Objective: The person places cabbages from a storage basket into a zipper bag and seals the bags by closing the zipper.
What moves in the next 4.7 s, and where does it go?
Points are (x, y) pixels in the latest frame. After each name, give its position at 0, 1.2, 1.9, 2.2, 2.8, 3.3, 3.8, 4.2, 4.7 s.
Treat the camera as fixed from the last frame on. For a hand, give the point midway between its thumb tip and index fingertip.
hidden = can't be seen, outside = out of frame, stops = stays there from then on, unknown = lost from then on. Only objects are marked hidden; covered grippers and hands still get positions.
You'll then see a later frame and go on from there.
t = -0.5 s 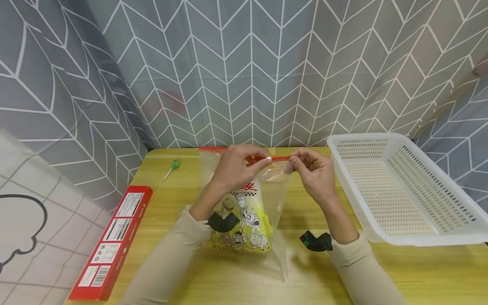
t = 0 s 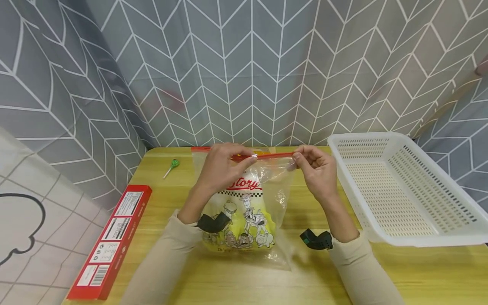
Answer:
clear Toy Story zipper bag with cabbages: (243, 205) (243, 205) (247, 203) (250, 202) (253, 201) (257, 201) (263, 199) (262, 199) (260, 207)
left hand: (253, 159) (245, 161) (239, 158) (237, 157) (228, 156) (222, 155) (209, 154) (210, 154) (213, 164)
right hand: (293, 155) (289, 155) (297, 151) (300, 150) (304, 149) (308, 148) (313, 146) (309, 149) (298, 165)

